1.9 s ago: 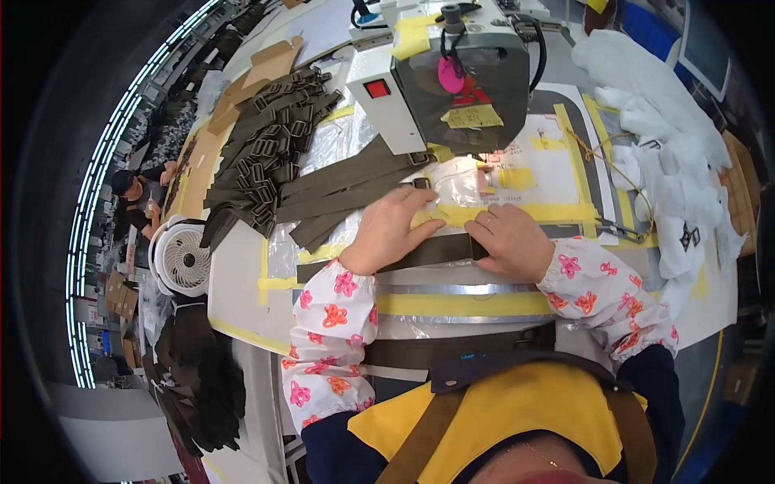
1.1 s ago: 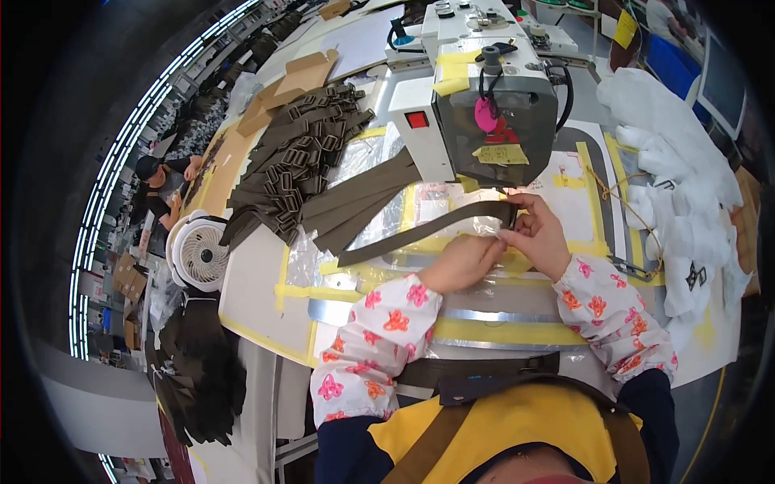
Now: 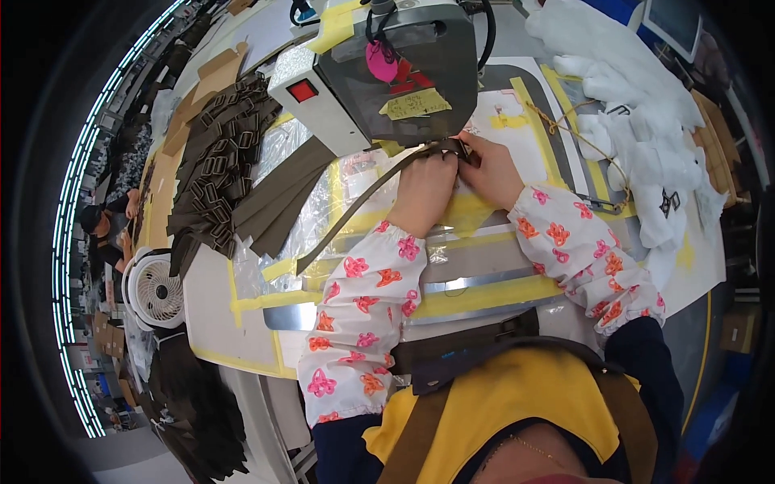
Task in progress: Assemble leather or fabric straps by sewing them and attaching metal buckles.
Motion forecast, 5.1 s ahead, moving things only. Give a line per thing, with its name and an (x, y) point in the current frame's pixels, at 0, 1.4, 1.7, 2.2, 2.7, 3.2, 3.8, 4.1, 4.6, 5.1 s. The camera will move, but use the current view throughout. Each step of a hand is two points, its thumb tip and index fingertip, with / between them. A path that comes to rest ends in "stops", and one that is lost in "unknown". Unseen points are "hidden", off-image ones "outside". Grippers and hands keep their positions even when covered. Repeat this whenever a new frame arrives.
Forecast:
olive strap with metal buckle: (369, 194) (381, 189) (371, 194) (360, 197) (359, 194) (349, 189) (352, 183) (348, 182) (347, 166) (346, 169)
left hand: (445, 171)/(444, 167) (441, 186)/(449, 172) (441, 191)/(439, 188) (433, 190)/(436, 175) (431, 190)/(445, 175) (436, 184)/(446, 171) (430, 180)/(434, 169) (429, 178)/(435, 170) (424, 165)/(433, 156) (427, 173)/(435, 162)
right hand: (460, 164)/(452, 132) (463, 169)/(452, 141) (462, 181)/(451, 162) (460, 181)/(450, 167) (475, 183)/(464, 169) (475, 178)/(466, 168) (471, 176)/(469, 173) (473, 177)/(470, 171) (471, 163)/(465, 153) (471, 163)/(464, 159)

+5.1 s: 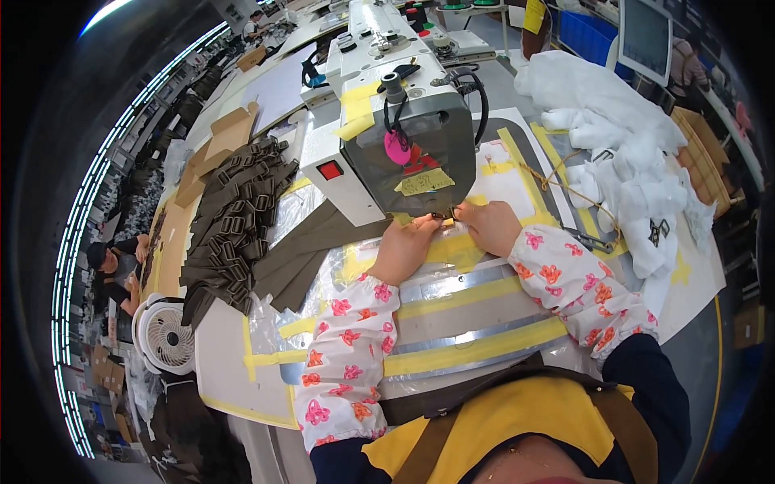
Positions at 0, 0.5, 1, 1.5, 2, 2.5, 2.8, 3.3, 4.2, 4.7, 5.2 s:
olive strap with metal buckle: (357, 232) (354, 248) (359, 242) (355, 232) (343, 235) (340, 245) (336, 262) (325, 252) (313, 265) (308, 247) (308, 247)
olive strap with metal buckle: hidden hidden hidden hidden hidden hidden hidden (424, 395) (421, 322) (413, 311) (394, 292)
olive strap with metal buckle: hidden hidden hidden hidden hidden hidden hidden (424, 401) (428, 338) stops
olive strap with metal buckle: hidden hidden hidden hidden hidden hidden hidden (424, 408) (430, 351) stops
left hand: (430, 234)/(438, 224) (437, 249)/(441, 238) (427, 240)/(438, 233) (423, 232)/(437, 224) (435, 221)/(432, 212) (426, 230)/(427, 219) (386, 253)/(393, 231) (306, 238)/(306, 217) (383, 259)/(372, 227) (388, 238)/(377, 227) (372, 311)/(368, 302)
right hand: (470, 222)/(464, 219) (471, 243)/(466, 235) (470, 237)/(464, 231) (468, 222)/(464, 220) (479, 219)/(462, 208) (475, 226)/(469, 218) (460, 239)/(456, 230) (486, 386)/(482, 365) (481, 286)/(480, 282) (481, 290)/(461, 264) (483, 259)/(463, 237)

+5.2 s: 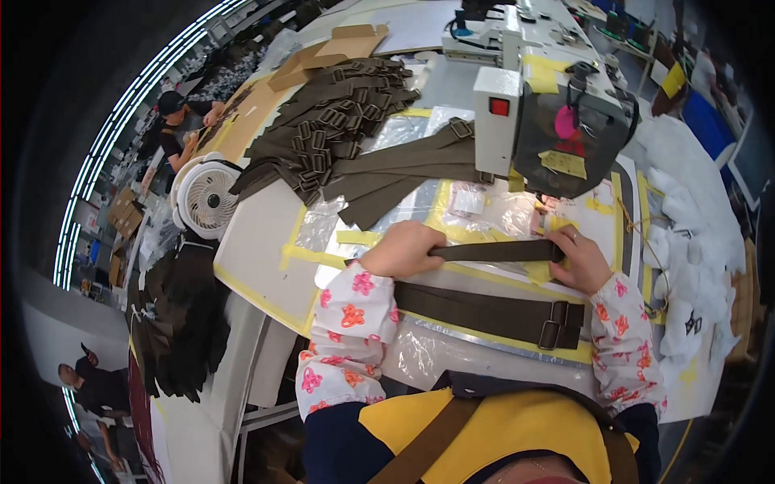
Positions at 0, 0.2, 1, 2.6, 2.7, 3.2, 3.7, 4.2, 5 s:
olive strap with metal buckle: (466, 252) (467, 238) (469, 200) (474, 216) (469, 213) (461, 205) (470, 196) (465, 207) (459, 202)
left hand: (437, 259)/(436, 248) (406, 246)/(399, 242) (535, 220)/(532, 227) (535, 240)/(539, 232) (538, 241)/(543, 233) (536, 243)/(535, 237) (522, 234)/(533, 221) (521, 235)/(539, 225) (525, 232)/(534, 228)
right hand: (554, 264)/(550, 236) (554, 255)/(551, 223) (540, 232)/(556, 208) (557, 243)/(551, 215) (565, 244)/(558, 221) (556, 241)/(554, 221) (547, 240)/(546, 223) (556, 241)/(551, 227) (557, 242)/(556, 241)

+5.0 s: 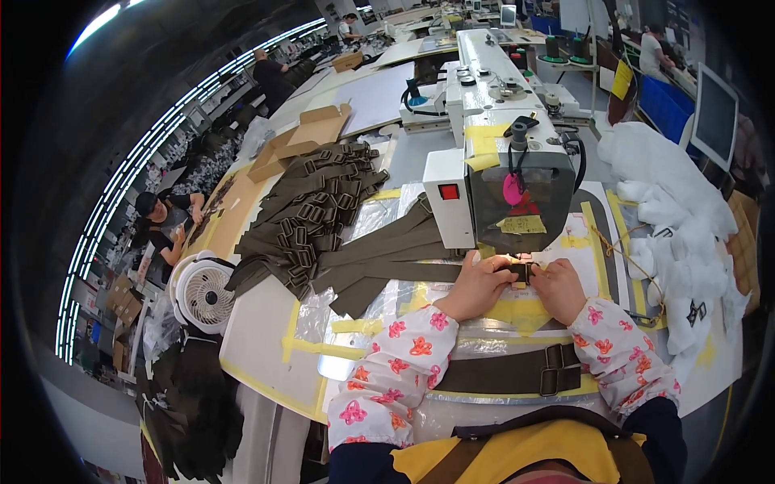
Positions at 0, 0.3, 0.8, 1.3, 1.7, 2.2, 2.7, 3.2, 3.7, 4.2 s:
olive strap with metal buckle: (438, 272) (433, 264) (430, 264) (443, 250) (433, 256) (420, 264) (423, 268) (427, 253) (424, 252) (430, 269)
left hand: (506, 284)/(514, 278) (501, 278)/(508, 272) (491, 278)/(506, 271) (492, 265)/(505, 260) (501, 276)/(511, 266) (511, 282)/(515, 272) (509, 280)/(507, 278) (502, 275)/(511, 269) (507, 263)/(506, 256) (495, 281)/(500, 263)
right hand: (539, 285)/(538, 284) (537, 284)/(535, 278) (537, 285)/(535, 281) (539, 272)/(536, 268) (541, 275)/(532, 264) (543, 286)/(533, 272) (545, 283)/(535, 272) (556, 263)/(541, 254) (552, 262)/(539, 251) (529, 281)/(526, 276)

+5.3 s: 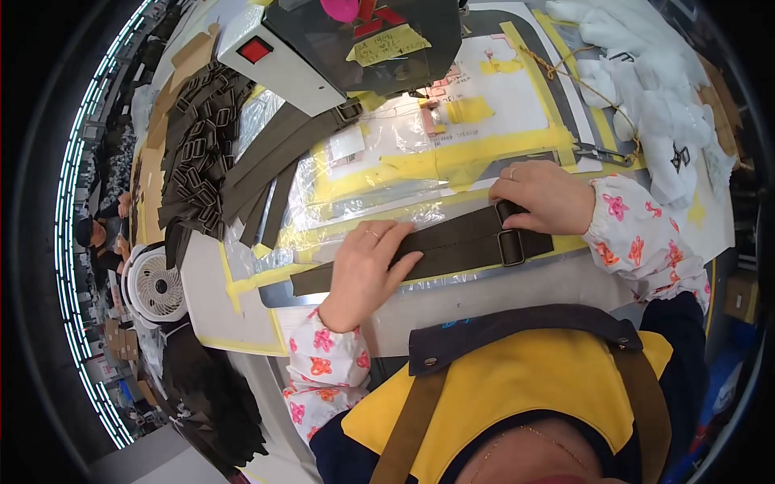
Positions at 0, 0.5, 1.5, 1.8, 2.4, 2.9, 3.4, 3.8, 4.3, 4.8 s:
olive strap with metal buckle: (285, 155) (285, 155) (264, 176) (265, 159) hidden hidden hidden hidden hidden hidden
olive strap with metal buckle: (418, 238) (381, 184) (355, 187) (329, 197) (354, 149) (370, 164) (355, 161) (358, 162) (360, 165) (355, 154)
left hand: (409, 249)/(406, 225) (311, 238)/(300, 244) (336, 133)/(317, 110) (404, 150)/(391, 148) (427, 126)/(432, 136) (438, 131)/(436, 128) (433, 141)/(439, 126) (436, 144)/(439, 129) (444, 149)/(446, 137) (447, 149)/(442, 144)
right hand: (509, 226)/(505, 199) (491, 154)/(499, 143) (447, 189)/(428, 160) (445, 173)/(426, 142) (442, 136)/(447, 103) (450, 118)/(446, 94) (452, 124)/(446, 101) (457, 121)/(448, 100) (470, 131)/(449, 110) (464, 132)/(450, 115)

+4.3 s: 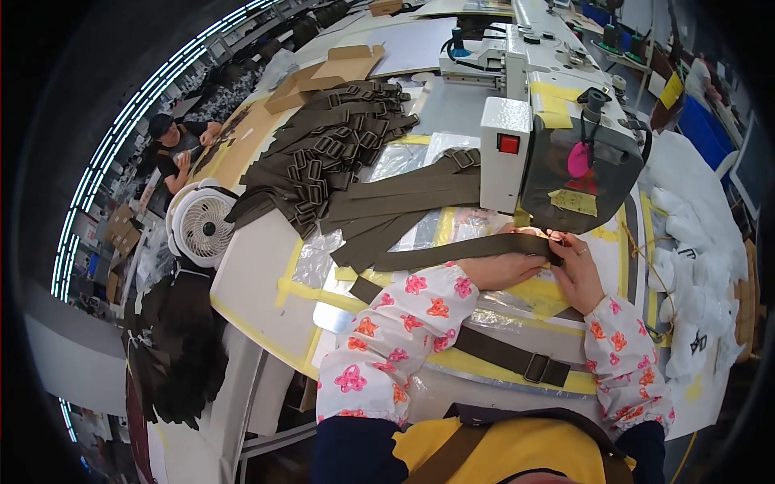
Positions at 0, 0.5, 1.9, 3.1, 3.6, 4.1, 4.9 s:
olive strap with metal buckle: (466, 249) (467, 238) (464, 231) (455, 218) (453, 209) (463, 215) (449, 222)
left hand: (538, 271)/(544, 262) (540, 272)/(537, 266) (522, 258)/(537, 251) (517, 247)/(531, 243) (518, 239)/(529, 237) (526, 255)/(538, 245) (527, 258)/(533, 253)
right hand: (560, 266)/(556, 243) (555, 265)/(552, 247) (560, 268)/(557, 259) (558, 262)/(558, 257) (561, 256)/(558, 250) (561, 261)/(556, 251) (562, 271)/(555, 257)

